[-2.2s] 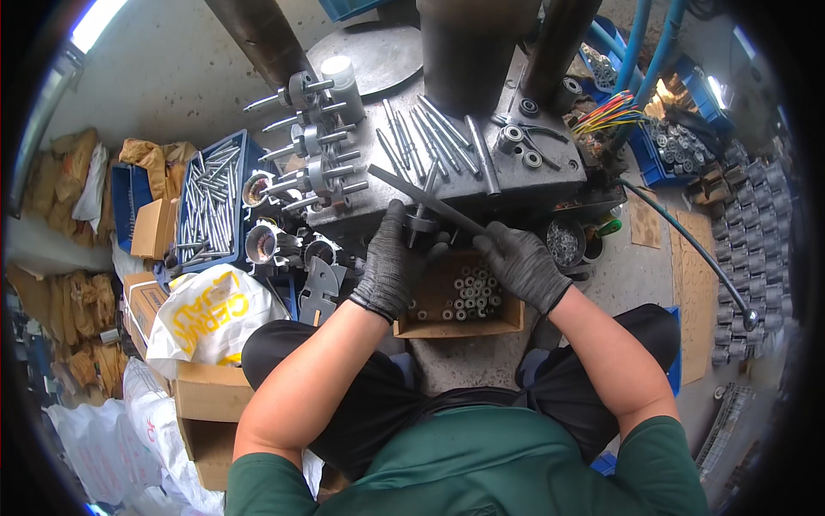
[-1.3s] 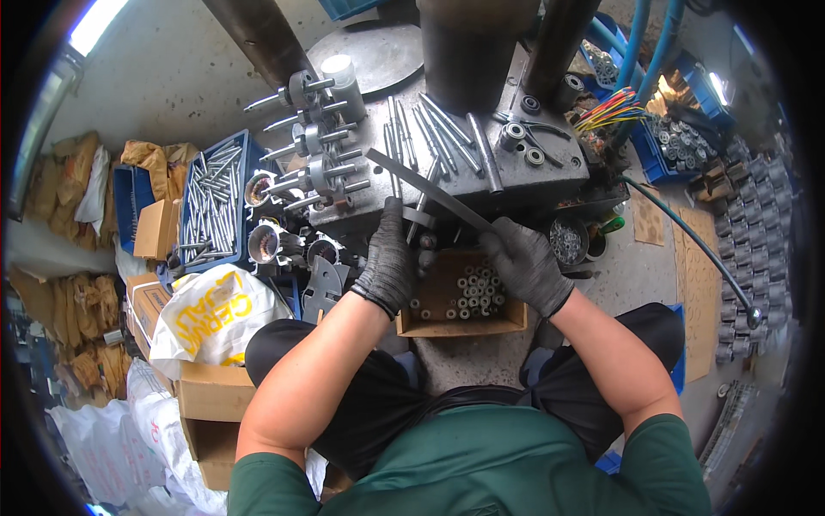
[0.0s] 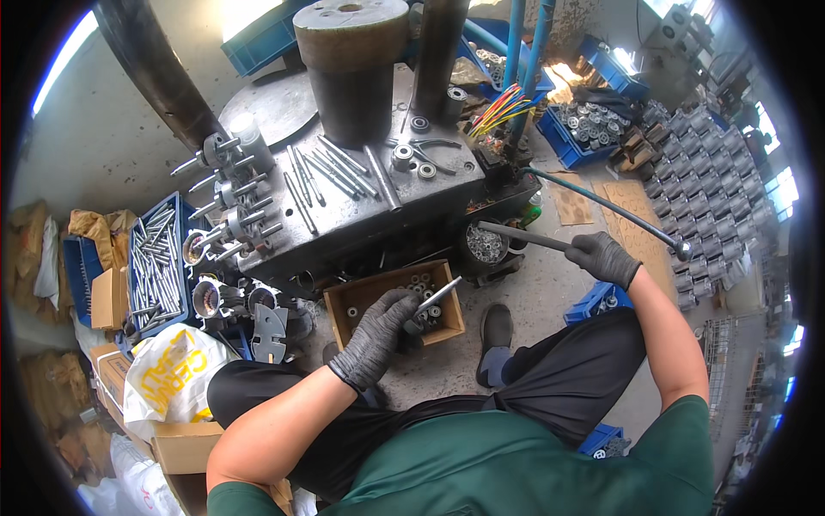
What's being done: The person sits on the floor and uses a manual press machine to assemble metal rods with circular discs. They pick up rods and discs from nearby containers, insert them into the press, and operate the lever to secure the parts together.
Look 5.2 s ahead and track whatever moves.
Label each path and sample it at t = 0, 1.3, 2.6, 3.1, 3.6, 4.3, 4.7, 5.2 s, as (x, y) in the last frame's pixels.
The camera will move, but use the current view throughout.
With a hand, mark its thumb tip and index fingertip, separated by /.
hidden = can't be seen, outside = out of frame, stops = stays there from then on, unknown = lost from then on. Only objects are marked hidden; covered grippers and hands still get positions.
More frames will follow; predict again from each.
steel rod with disc: (427, 304) (412, 247) (425, 236) (414, 247) (411, 233) (354, 32) (329, 11) (343, 9)
steel tube sleeve: (382, 177) (382, 177) (382, 177) (382, 177) (386, 177) (254, 22) outside outside
small metal bearing ring: (427, 170) (428, 170) (425, 240) (414, 248) (409, 226) hidden hidden hidden
left hand: (411, 295)/(417, 300) (433, 255)/(420, 240) (450, 267)/(434, 252) (435, 257)/(422, 241) (424, 237)/(415, 218) (395, 43)/outside outside outside
right hand: (568, 254)/(576, 257) (445, 193)/(436, 172) (425, 231)/(414, 227) (455, 206)/(445, 195) (463, 205)/(454, 190) (460, 206)/(460, 177) (444, 222)/(437, 198) (508, 233)/(508, 210)

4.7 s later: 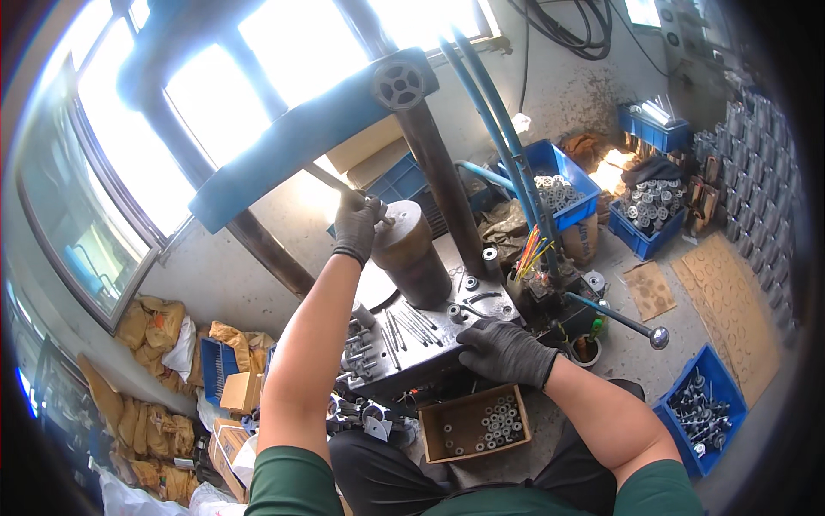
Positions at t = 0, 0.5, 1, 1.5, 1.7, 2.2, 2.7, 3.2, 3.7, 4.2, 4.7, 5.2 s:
steel rod with disc: (383, 219) (394, 211) (399, 209) (401, 208) (403, 206) (401, 206) (399, 207) (401, 205) (404, 205) (405, 206) (454, 359) (475, 367)
steel tube sleeve: (333, 182) (365, 167) (371, 162) (374, 156) (375, 153) (373, 154) (373, 158) (376, 159) (378, 159) (395, 158) (423, 300) (453, 323)
press lever with ball knob: (612, 313) (612, 313) (614, 315) (612, 335) (615, 333) (615, 328) (615, 328) (614, 324) (607, 313) (590, 244) (592, 272) (609, 310)
left hand: (381, 198)/(371, 193) (390, 193)/(389, 192) (387, 190)/(392, 191) (387, 188)/(390, 189) (388, 188)/(391, 188) (387, 187)/(391, 190) (382, 187)/(390, 190) (382, 187)/(391, 189) (388, 188)/(392, 188) (406, 201)/(402, 193) (440, 337)/(459, 335) (462, 346)/(475, 349)
right hand: (468, 357)/(467, 340) (496, 361)/(496, 345) (647, 371)/(642, 361) (637, 413)/(646, 406) (640, 412)/(648, 404) (644, 393)/(639, 386) (644, 393)/(639, 385) (643, 387)/(636, 378) (647, 330)/(634, 323) (569, 167)/(566, 158) (586, 221)/(595, 206) (544, 383)/(530, 370)

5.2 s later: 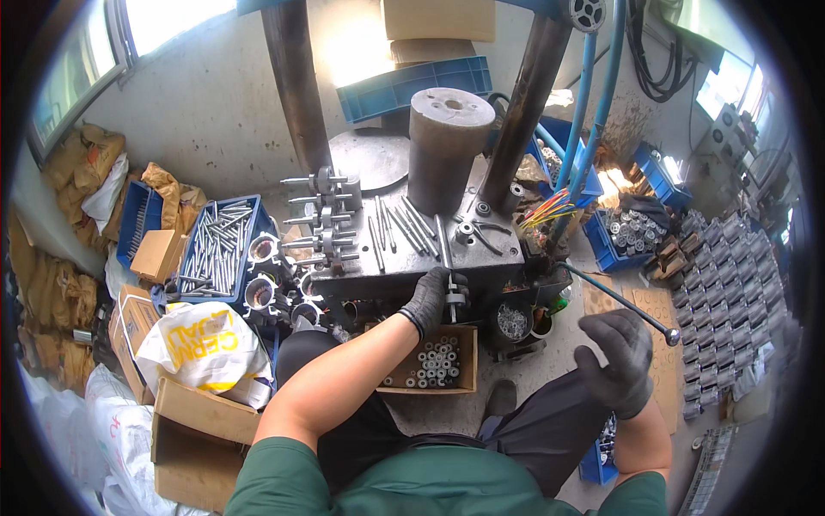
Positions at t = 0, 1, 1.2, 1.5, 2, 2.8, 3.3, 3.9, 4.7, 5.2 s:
steel rod with disc: (454, 298) (332, 217) (316, 203) (316, 204) (321, 199) (321, 199) (321, 199) (321, 199) hidden hidden
plain steel rod: (375, 244) (375, 244) (375, 244) (375, 244) (376, 240) (441, 278) (464, 278) (467, 274) (620, 377) outside
small metal bearing ring: (464, 228) (464, 228) (464, 228) (464, 228) (464, 228) (472, 246) (472, 256) (460, 282) hidden hidden
left hand: (447, 270)/(461, 279) (315, 207)/(318, 204) (293, 201)/(289, 194) (290, 209)/(279, 198) (394, 285)/(387, 266) (440, 288)/(445, 283) (461, 303)/(463, 292) (462, 299)/(466, 289) (444, 358)/(453, 337) (430, 374)/(443, 365)
right hand: (583, 341)/(588, 324) (494, 311)/(493, 299) (490, 313)/(488, 301) (484, 304)/(484, 292) (489, 251)/(482, 234) (477, 245)/(473, 233) (487, 250)/(478, 237) (467, 268)/(450, 269) (612, 383)/(615, 378) outside

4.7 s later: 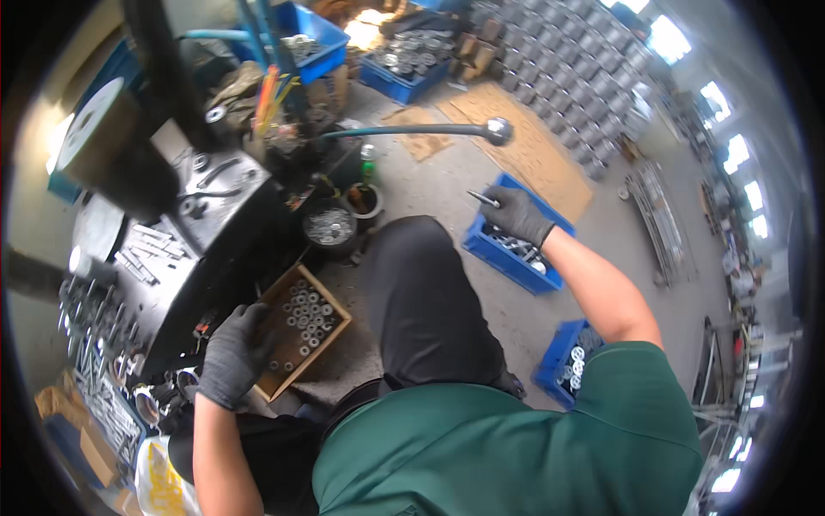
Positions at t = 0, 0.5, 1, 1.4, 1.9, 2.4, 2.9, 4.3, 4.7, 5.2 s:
plain steel rod: (486, 200) (614, 366) hidden hidden hidden hidden hidden hidden hidden hidden
cluster of five slotted discs: hidden hidden hidden hidden hidden hidden hidden (568, 244) (271, 402) (200, 350)
pair of slotted discs: hidden hidden hidden hidden hidden hidden hidden (620, 259) (358, 380) (224, 318)
slotted metal disc: hidden hidden hidden hidden hidden hidden hidden (630, 268) (433, 335) (244, 307)
left hand: (278, 335)/(269, 309) (295, 346)/(299, 328) (266, 339)/(267, 326) (261, 341)/(260, 328) (269, 338)/(263, 329) (291, 341)/(285, 329) (316, 339)/(307, 320) (384, 326)/(385, 268) (270, 399)/(281, 352) (198, 350)/(199, 338)
right hand: (482, 212)/(483, 204) (611, 372)/(614, 365) (604, 414)/(603, 411) (600, 408)/(598, 405) (594, 403)/(595, 402) (585, 397)/(595, 395) (614, 374)/(611, 383) (662, 269)/(633, 285) (471, 309)/(412, 308) (253, 293)/(255, 309)

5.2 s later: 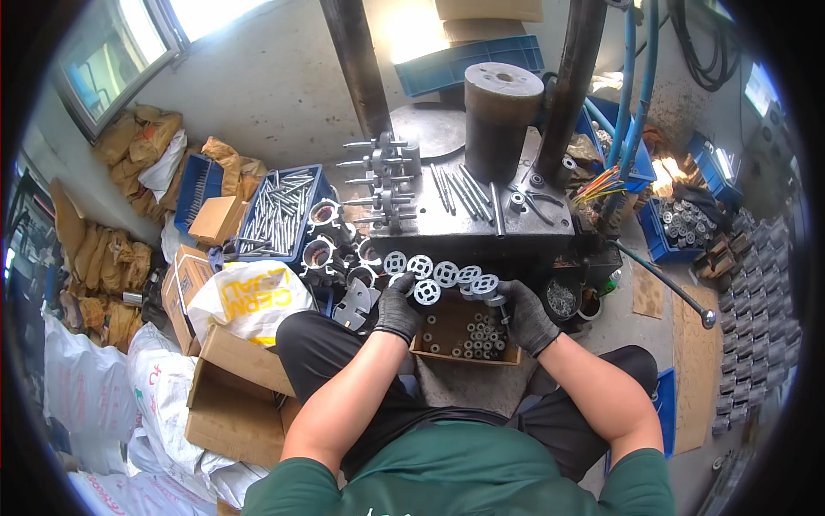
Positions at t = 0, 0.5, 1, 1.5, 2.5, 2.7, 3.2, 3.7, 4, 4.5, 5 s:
plain steel rod: hidden hidden hidden hidden hidden hidden hidden hidden hidden (553, 295) (505, 278)
pair of slotted discs: (469, 277) (490, 271) (530, 287) (535, 325) (497, 268) (497, 258) stops
slotted metal disc: (486, 285) (507, 278) (548, 301) (558, 296) (581, 283) (567, 287) (544, 295) (530, 282) (538, 259) (540, 256) (543, 252)
slotted metal disc: (495, 299) (516, 291) (558, 316) (567, 312) (588, 303) (577, 306) (559, 298) (595, 279) (602, 251) (557, 245) (578, 204)
left hand: (410, 273)/(415, 268) (412, 271)/(413, 266) (486, 298)/(488, 301) (543, 354)/(550, 299) (495, 265)/(496, 261) (497, 260)/(495, 257) (550, 287)/(549, 295) (540, 275)/(535, 277) (545, 279)/(543, 274) (554, 307)/(554, 298) (514, 290)/(515, 291)
right hand: (501, 284)/(491, 294) (525, 275)/(513, 286) (568, 301)/(554, 308) (549, 320)/(533, 316) (604, 286)/(578, 288) (591, 290)/(560, 286) (552, 304)/(549, 307) (581, 286)/(597, 267) (617, 243)/(600, 237) (555, 252)/(561, 234) (573, 208)/(582, 196)

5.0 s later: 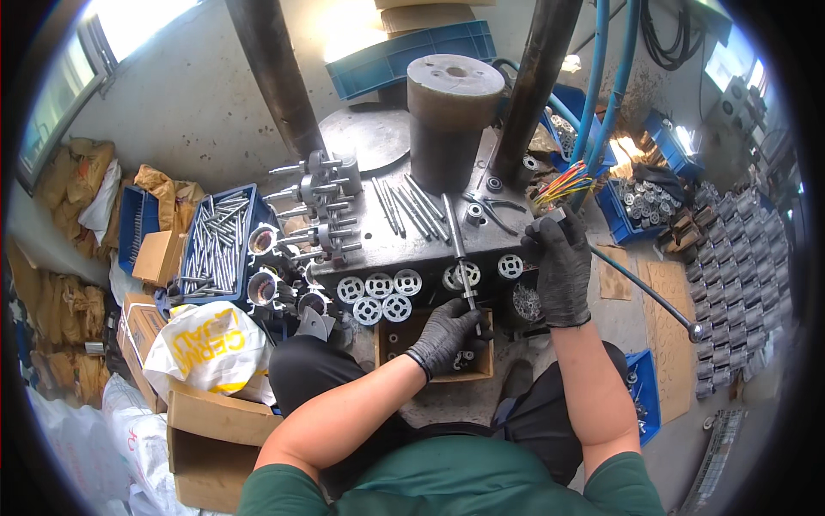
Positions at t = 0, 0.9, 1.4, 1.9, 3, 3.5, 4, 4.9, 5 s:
steel tube sleeve: (454, 226) (456, 228) (464, 228) (415, 125) outside outside outside (451, 0) outside
press lever with ball knob: (643, 285) (643, 285) (643, 285) (640, 270) (637, 230) (629, 296) (620, 305) (626, 293) (627, 291)
plain steel rod: (470, 298) (476, 278) (481, 286) hidden hidden hidden hidden hidden hidden
small metal bearing ring: (469, 295) (471, 261) (476, 264) hidden hidden hidden hidden hidden hidden
slotted metal disc: (552, 219) (464, 67) stops
left hand: (482, 311)/(483, 311) (484, 274)/(481, 266) (489, 286)/(487, 270) (463, 181)/(454, 150) (453, 53)/(454, 34) (458, 54)/(450, 40) stops
right hand: (546, 224)/(553, 205) (465, 75)/(472, 61) (595, 204)/(593, 179) (678, 275)/(683, 268) (671, 179)/(678, 160) (638, 366)/(638, 347) (625, 374)/(634, 376) (647, 360)/(642, 350) (648, 355)/(643, 345)

